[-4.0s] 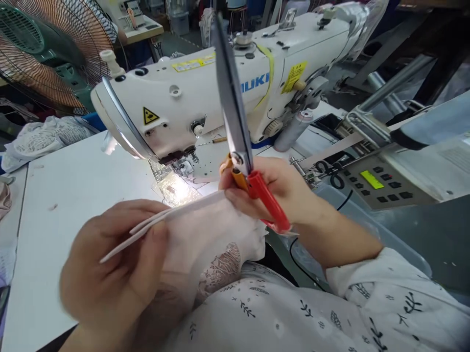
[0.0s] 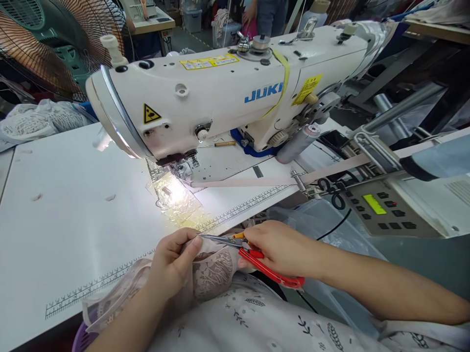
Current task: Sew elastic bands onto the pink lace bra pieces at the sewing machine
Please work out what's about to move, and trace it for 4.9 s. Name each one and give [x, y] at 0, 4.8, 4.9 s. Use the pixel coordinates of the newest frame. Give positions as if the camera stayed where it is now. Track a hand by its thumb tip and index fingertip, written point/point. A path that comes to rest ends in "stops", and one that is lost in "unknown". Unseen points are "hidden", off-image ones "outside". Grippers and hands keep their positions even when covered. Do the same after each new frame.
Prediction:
red and orange scissors: [246, 246] [238, 167] [238, 167]
pink lace bra piece: [208, 271] [104, 222] [89, 224]
left hand: [199, 238]/[201, 249] [115, 208]/[128, 199] [141, 211]/[154, 201]
right hand: [243, 258]/[255, 254] [171, 192]/[173, 197] [176, 196]/[177, 201]

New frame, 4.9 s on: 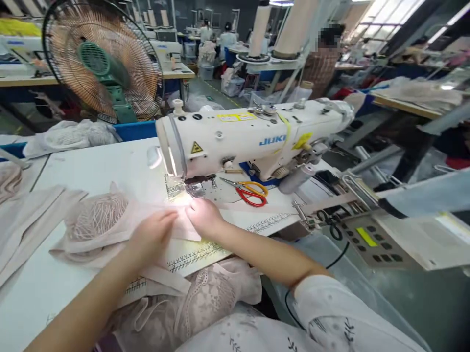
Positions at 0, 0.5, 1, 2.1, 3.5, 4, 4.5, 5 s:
pink lace bra piece: [114, 230] [113, 227] [114, 225] [113, 222] [106, 218] [102, 223] [117, 232] [123, 264]
left hand: [162, 222]/[172, 215] [191, 216]/[190, 207] [191, 213]/[190, 204] [184, 218]/[197, 209] [171, 204]/[180, 201] [142, 220]/[152, 208] unknown
right hand: [191, 213]/[190, 218] [207, 244]/[198, 237] [204, 243]/[197, 232] [195, 237]/[191, 221] [197, 237]/[192, 224] [173, 273]/[171, 258] [187, 258]/[183, 260] [185, 265]/[183, 262]

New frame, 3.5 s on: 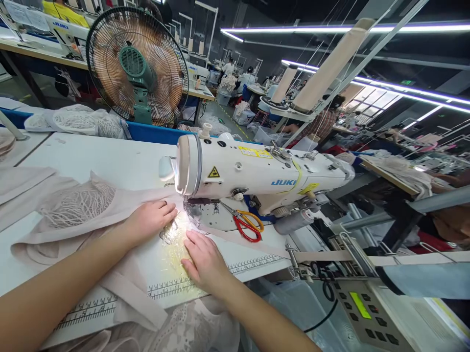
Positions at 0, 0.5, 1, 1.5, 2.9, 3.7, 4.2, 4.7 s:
pink lace bra piece: [92, 215] [86, 219] [96, 232] [93, 274] [85, 252] [84, 252] [88, 249] [91, 247]
left hand: [165, 215]/[175, 214] [130, 226]/[144, 214] unknown
right hand: [184, 260]/[182, 243] [148, 299]/[150, 279] [168, 284]/[163, 284] [168, 296]/[165, 290] [180, 279]/[181, 251] [179, 271]/[183, 245] [182, 269]/[184, 244] [182, 268]/[186, 243]

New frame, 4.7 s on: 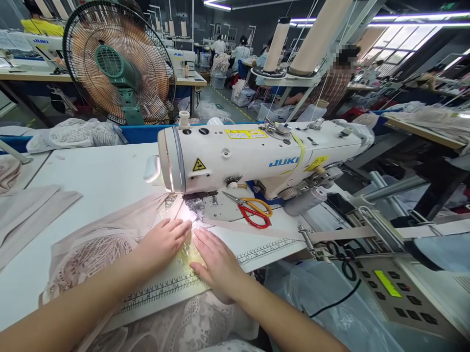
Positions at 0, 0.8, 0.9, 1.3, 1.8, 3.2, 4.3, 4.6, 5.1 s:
pink lace bra piece: [103, 254] [105, 243] [104, 245] [107, 208] [113, 190] stops
pink lace bra piece: [198, 323] [198, 323] [198, 323] [198, 323] [198, 327] [109, 236] [100, 238] [99, 235] [99, 230]
left hand: [181, 240]/[190, 235] [145, 257]/[151, 247] [133, 274]/[138, 260] [122, 234]/[126, 219] [100, 278]/[114, 254] [40, 231]/[46, 224] [186, 220]/[184, 209] [180, 218]/[183, 214] [167, 229]/[185, 221]
right hand: [190, 264]/[191, 239] [193, 261]/[193, 240] [193, 259]/[193, 240] [223, 302]/[214, 304] [241, 313]/[233, 307] [186, 227]/[179, 224] [199, 258]/[191, 246] [190, 252]/[186, 237] [183, 250]/[179, 236]

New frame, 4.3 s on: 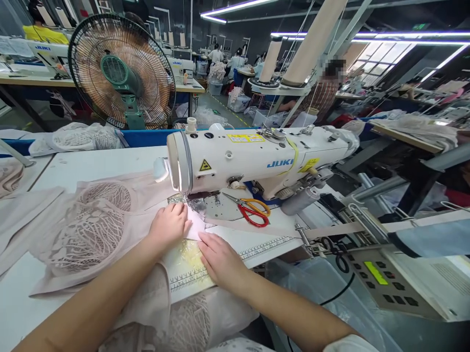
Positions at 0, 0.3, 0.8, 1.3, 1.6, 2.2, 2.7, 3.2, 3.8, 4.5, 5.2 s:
pink lace bra piece: [103, 240] [102, 236] [104, 231] [108, 227] [108, 229] [104, 227] [109, 228] [98, 283] [101, 256] [101, 260] [105, 261]
left hand: [189, 220]/[187, 210] [183, 218]/[186, 215] [171, 229]/[188, 221] [165, 224]/[186, 219] [167, 222]/[185, 219] [161, 214]/[175, 208] [82, 254]/[100, 235] unknown
right hand: [203, 256]/[195, 244] [194, 250]/[189, 236] [187, 248]/[183, 236] [194, 246]/[186, 239] [194, 247]/[187, 241] [178, 270]/[173, 259] [182, 267]/[186, 268] [205, 245]/[199, 248] [171, 256]/[168, 232] [189, 257]/[186, 235] [194, 252]/[191, 233]

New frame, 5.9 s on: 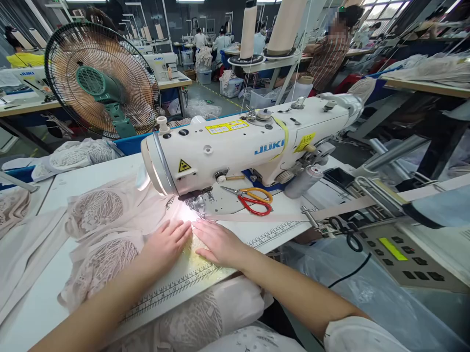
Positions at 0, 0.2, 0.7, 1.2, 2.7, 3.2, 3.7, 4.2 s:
pink lace bra piece: [110, 262] [109, 256] [105, 250] [107, 247] [121, 217] stops
pink lace bra piece: [198, 323] [198, 323] [198, 323] [198, 323] outside outside [102, 268] [102, 271]
left hand: [183, 241]/[193, 232] [177, 231]/[187, 223] [174, 220]/[184, 213] [150, 239]/[154, 235] outside/[199, 325] outside/[150, 323] unknown
right hand: [195, 252]/[192, 231] [195, 252]/[193, 231] [195, 252]/[193, 231] [198, 251]/[193, 237] outside [267, 295]/[261, 289] [191, 231]/[187, 234] [189, 218]/[189, 225]

